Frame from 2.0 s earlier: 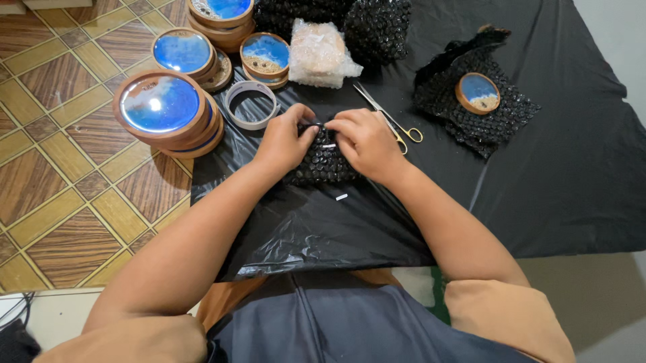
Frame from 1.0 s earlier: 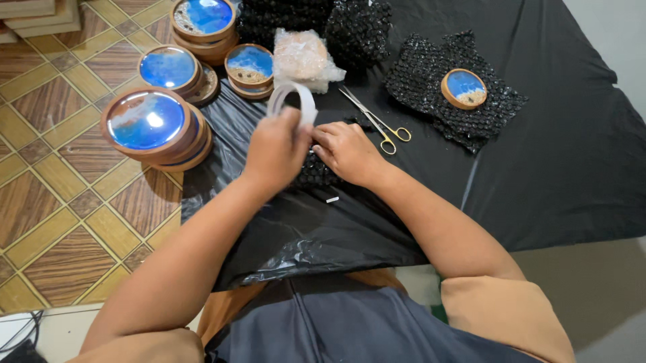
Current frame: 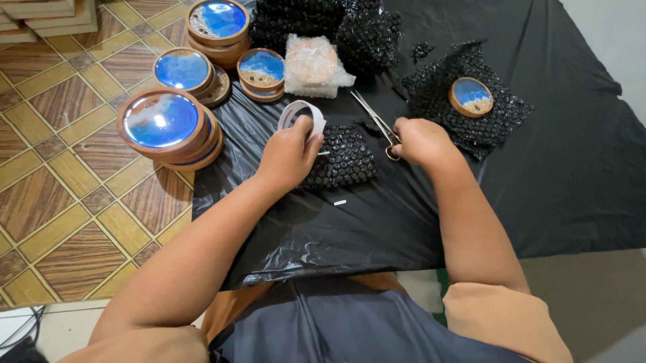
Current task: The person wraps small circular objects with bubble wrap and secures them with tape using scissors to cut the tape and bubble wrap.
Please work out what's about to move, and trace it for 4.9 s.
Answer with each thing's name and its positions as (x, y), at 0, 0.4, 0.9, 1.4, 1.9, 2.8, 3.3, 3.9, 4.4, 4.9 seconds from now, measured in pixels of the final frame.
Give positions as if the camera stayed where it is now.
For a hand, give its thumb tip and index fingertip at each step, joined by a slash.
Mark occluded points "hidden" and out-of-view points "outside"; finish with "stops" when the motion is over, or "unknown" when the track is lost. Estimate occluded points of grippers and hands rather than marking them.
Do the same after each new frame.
gold-handled scissors: (381, 123) (383, 124) (367, 103) (346, 128) (345, 127) (347, 129) (349, 128) (348, 128) (350, 116) (345, 127)
left hand: (320, 138)/(309, 135) (317, 137)/(307, 137) (312, 128)/(311, 126) (305, 121)/(308, 120) (305, 121)/(309, 122) (304, 117)/(312, 120) (306, 119)/(312, 120) (305, 118)/(312, 121) (299, 117)/(307, 115) (302, 117)/(310, 115)
right hand: (395, 152)/(400, 136) (396, 145)/(403, 136) (372, 155)/(385, 118) (366, 172)/(369, 143) (364, 171)/(368, 142) (363, 171)/(372, 143) (363, 172)/(373, 142) (366, 173)/(372, 142) (367, 167)/(370, 131) (363, 172)/(369, 139)

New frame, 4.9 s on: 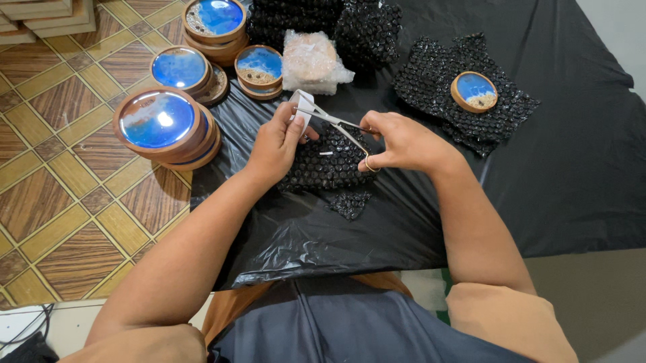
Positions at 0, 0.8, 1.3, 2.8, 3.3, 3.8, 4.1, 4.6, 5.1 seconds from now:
roll of white tape: (301, 110) (302, 111) (301, 111) (247, 99) (237, 114) stops
gold-handled scissors: (340, 125) (341, 125) (341, 125) (348, 101) (341, 110) (337, 121) stops
small strip of white tape: hidden hidden hidden (325, 88) (312, 107) (306, 120) (307, 121) (307, 122) (307, 127)
left hand: (299, 115)/(306, 113) (300, 116)/(308, 117) (300, 118)/(308, 120) (274, 110)/(267, 109) (272, 98)/(276, 98) (293, 121)/(305, 113) (292, 123)/(306, 114) (299, 123)/(306, 111) (304, 126)/(303, 123)
right hand: (361, 171)/(368, 136) (361, 166)/(369, 137) (361, 163)/(370, 138) (366, 139)/(374, 110) (367, 120)/(374, 98) (364, 133)/(365, 106) (366, 135)/(366, 108) stops

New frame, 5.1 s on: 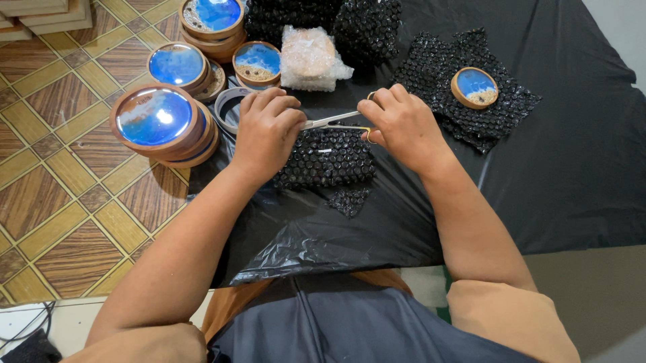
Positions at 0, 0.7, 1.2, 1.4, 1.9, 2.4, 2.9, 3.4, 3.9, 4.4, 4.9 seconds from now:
gold-handled scissors: (336, 121) (335, 121) (353, 112) (375, 119) stops
black bubble-wrapped bundle: (324, 158) (324, 158) (324, 158) (324, 158) (324, 158) (324, 158) (324, 158) (323, 159) (319, 160) (321, 162) (314, 171)
small strip of white tape: (307, 123) (302, 118) (282, 95) (280, 99) (297, 100) (333, 114) (345, 109) (325, 105) (318, 106) (324, 97) (315, 139)
left hand: (303, 122)/(303, 119) (298, 109)/(295, 113) (272, 89)/(275, 95) (272, 89)/(276, 92) (284, 94)/(292, 91) (317, 119)/(327, 110) (308, 116)/(318, 110) (313, 152)/(301, 134) (308, 145)/(305, 130) (314, 140)/(313, 133) (296, 127)/(308, 129)
right hand: (364, 135)/(364, 107) (363, 138)/(364, 110) (383, 144)/(386, 114) (401, 145)/(407, 122) (400, 143)/(403, 119) (335, 119)/(334, 111) (349, 111)/(352, 109) (330, 151)/(328, 108) (325, 147)/(323, 112) (333, 153)/(329, 102) (352, 168)/(325, 140)

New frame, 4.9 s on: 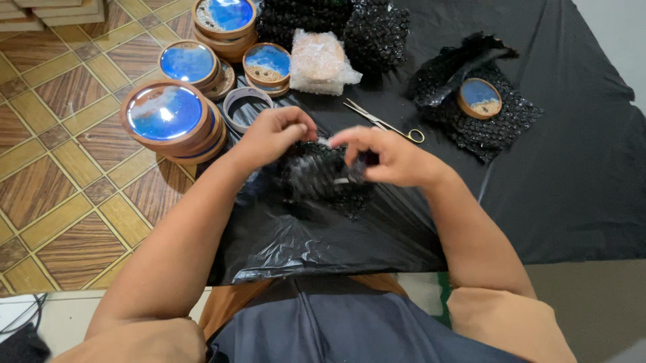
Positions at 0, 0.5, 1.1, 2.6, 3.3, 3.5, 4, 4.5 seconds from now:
black bubble-wrapped bundle: (321, 172) (331, 172) (322, 165) (324, 175) (338, 139) (337, 141) (335, 140) (331, 140)
small strip of white tape: (324, 141) (326, 158) (323, 112) (317, 119) (345, 91) (338, 94) (337, 96) (341, 93)
left hand: (305, 129)/(316, 131) (316, 190)/(320, 161) (317, 153)/(289, 167) (322, 160)/(310, 151) (322, 141)/(328, 119) (321, 142)/(329, 123) (328, 140)/(326, 126) (328, 138)/(328, 120)
right hand: (359, 171)/(333, 143) (364, 182)/(336, 157) (336, 145)/(329, 116) (329, 151)/(323, 121) (342, 137)/(349, 96) (343, 142)/(343, 100) (337, 140)/(342, 102) (341, 130)/(345, 100)

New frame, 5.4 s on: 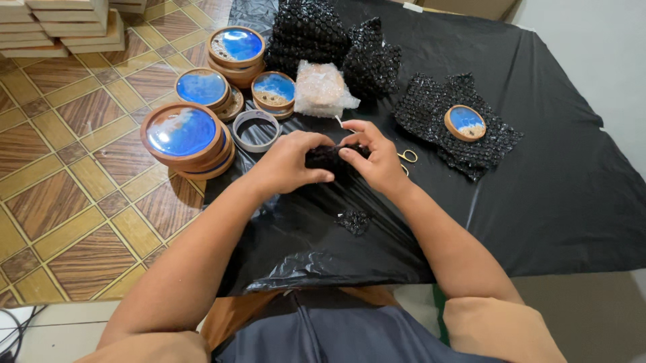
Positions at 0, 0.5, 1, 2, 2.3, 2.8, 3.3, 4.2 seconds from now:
small strip of white tape: (339, 121) (340, 118) (328, 149) (335, 145) (337, 164) (331, 157) (331, 152) (330, 148)
left hand: (331, 177)/(333, 146) (331, 160)/(329, 143) stops
right hand: (341, 152)/(343, 125) (339, 152)/(344, 124) (337, 164)/(335, 147) (341, 152)/(343, 145) (337, 166)/(349, 156) (335, 156)/(338, 143) (335, 152)/(333, 136) (330, 155)/(332, 142)

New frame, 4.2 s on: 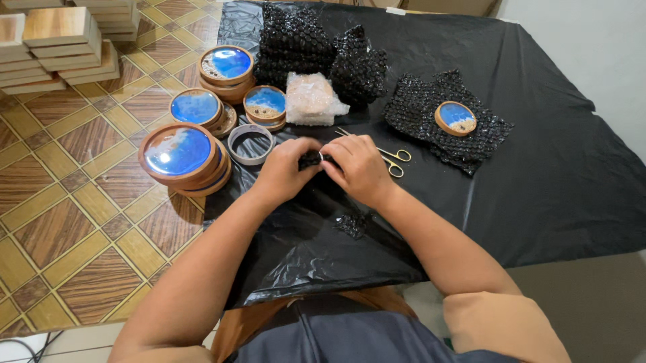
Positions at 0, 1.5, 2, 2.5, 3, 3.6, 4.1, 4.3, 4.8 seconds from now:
black bubble-wrapped bundle: (318, 163) (323, 180) (319, 180) (321, 187) (320, 190) (320, 172) (315, 169) (313, 157) (320, 163)
left hand: (323, 169)/(322, 147) (317, 156)/(309, 150) (320, 161)/(312, 154) (318, 164)/(320, 147) (314, 166)/(318, 152) (312, 145)/(310, 145) (304, 136)/(300, 138) (288, 126)/(291, 127) (270, 161)/(260, 150)
right hand: (321, 163)/(322, 150) (327, 159)/(324, 155) (323, 166)/(322, 151) (329, 168)/(326, 154) (337, 151)/(329, 159) (327, 164)/(323, 140) (319, 160)/(318, 141) (321, 162)/(321, 140) (330, 166)/(338, 142)

